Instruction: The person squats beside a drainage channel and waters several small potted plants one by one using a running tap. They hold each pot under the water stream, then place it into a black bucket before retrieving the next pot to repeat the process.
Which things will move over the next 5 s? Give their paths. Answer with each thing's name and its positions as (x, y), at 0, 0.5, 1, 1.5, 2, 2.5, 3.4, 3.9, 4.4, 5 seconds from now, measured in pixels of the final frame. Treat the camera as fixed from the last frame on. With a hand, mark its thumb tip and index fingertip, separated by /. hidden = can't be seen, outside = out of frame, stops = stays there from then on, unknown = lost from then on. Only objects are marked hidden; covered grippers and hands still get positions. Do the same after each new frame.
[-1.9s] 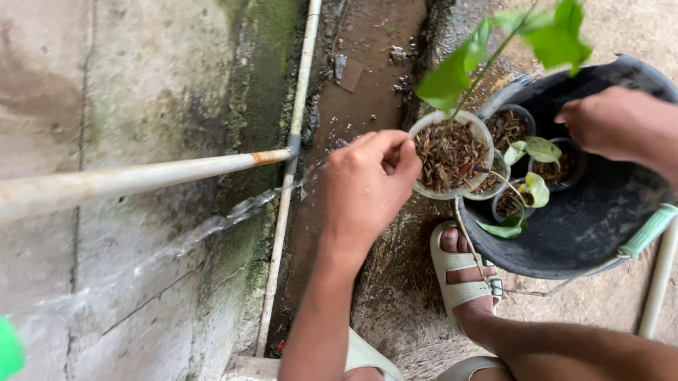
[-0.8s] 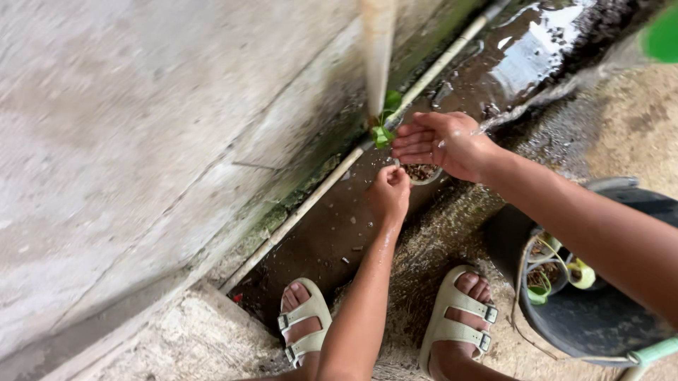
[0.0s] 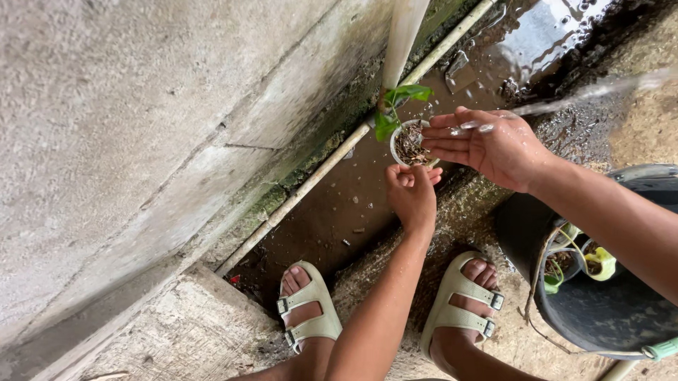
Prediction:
clear plastic pot with large-leafed plant: (414, 145) (409, 142) (421, 134) (418, 130) (423, 129) (435, 134) (425, 127) (410, 122) (409, 122) (418, 122)
left hand: (417, 157)/(413, 160) (416, 164)/(411, 163) (424, 161)/(419, 159) (422, 156)/(426, 157) (427, 156)/(427, 157) (437, 160)/(430, 161) (430, 157)/(425, 159) (417, 153)/(415, 155) (414, 152)/(417, 155) (421, 153)/(415, 153)
right hand: (463, 109)/(434, 123) (458, 112)/(429, 123) (456, 105)/(431, 121) (458, 104)/(442, 116) (459, 100)/(436, 115) (467, 81)/(440, 97) (466, 94)/(443, 113) (476, 90)/(442, 108) (474, 104)/(444, 120) (471, 112)/(442, 128)

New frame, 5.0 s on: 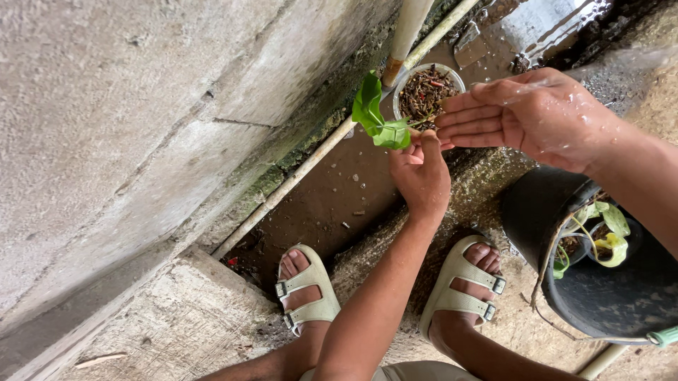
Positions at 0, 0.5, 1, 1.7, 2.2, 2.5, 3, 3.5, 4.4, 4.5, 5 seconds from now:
clear plastic pot with large-leafed plant: (428, 97) (442, 105) (435, 100) (447, 114) (439, 117) (441, 120) (439, 120) (436, 109) (415, 114) stops
left hand: (429, 132)/(424, 132) (442, 137)/(444, 139) (435, 135)/(432, 135) (451, 143)/(442, 138) (457, 146)/(442, 141) (460, 149)/(446, 145) (455, 147)/(443, 136) (440, 139)/(434, 136) (424, 142)/(425, 144) stops
right hand: (491, 86)/(456, 104) (498, 62)/(462, 80) (501, 52)/(466, 82) (490, 68)/(462, 87) (477, 66)/(458, 84) (473, 65)/(454, 88) (489, 65)/(469, 82) (487, 72)/(459, 94) (473, 64)/(436, 96) stops

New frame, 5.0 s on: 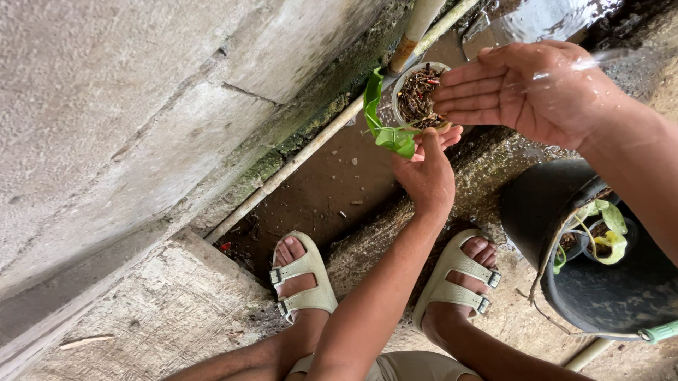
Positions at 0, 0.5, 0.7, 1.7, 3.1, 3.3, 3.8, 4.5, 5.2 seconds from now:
clear plastic pot with large-leafed plant: (425, 97) (436, 100) (437, 101) (418, 93) (453, 97) (455, 100) (449, 96) (439, 90) (449, 96)
left hand: (432, 127)/(432, 130) (441, 131)/(435, 133) (440, 132)/(433, 131) (425, 126)/(420, 125) (453, 131)/(453, 132) (455, 131)/(460, 132) (448, 129)/(446, 129) (440, 125)/(435, 127) (450, 129)/(446, 132)
right hand: (490, 48)/(450, 81) (496, 31)/(450, 64) (510, 20)/(457, 51) (509, 53)/(468, 83) (501, 55)/(461, 81) (506, 41)/(461, 73) (531, 20)/(482, 55) (506, 66)/(469, 88) (511, 48)/(468, 72)

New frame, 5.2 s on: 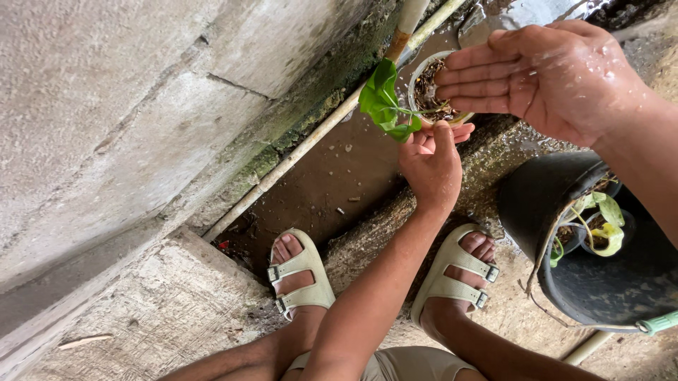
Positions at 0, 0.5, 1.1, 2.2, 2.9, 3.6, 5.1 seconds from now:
clear plastic pot with large-leafed plant: (443, 89) (436, 86) (432, 86) (461, 92) outside outside outside
small pot with pale-leafed seedling: (609, 224) (609, 224) (609, 224) (609, 224) (609, 224) (619, 231) (641, 212)
left hand: (444, 122)/(441, 125) (438, 119)/(434, 122) (435, 119)/(433, 121) (454, 127)/(453, 130) (648, 193)/(645, 168) (649, 209)/(642, 212) (613, 223)/(606, 226)
right hand: (502, 37)/(460, 63) (516, 47)/(471, 67) (514, 36)/(477, 57) (514, 52)/(488, 45) outside outside (671, 255)/(645, 236)

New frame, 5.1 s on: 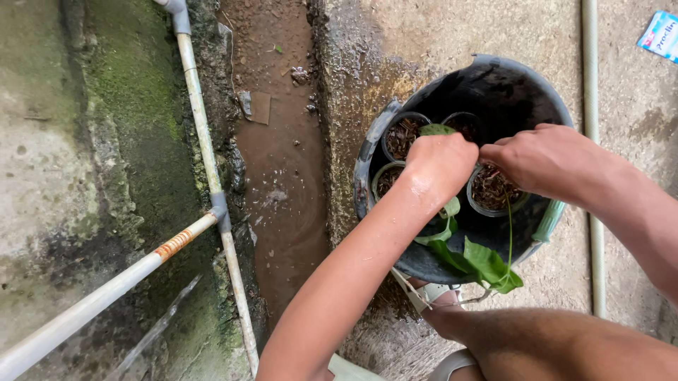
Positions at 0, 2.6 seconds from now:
right hand: (504, 157)/(480, 152) (551, 283)/(540, 253)

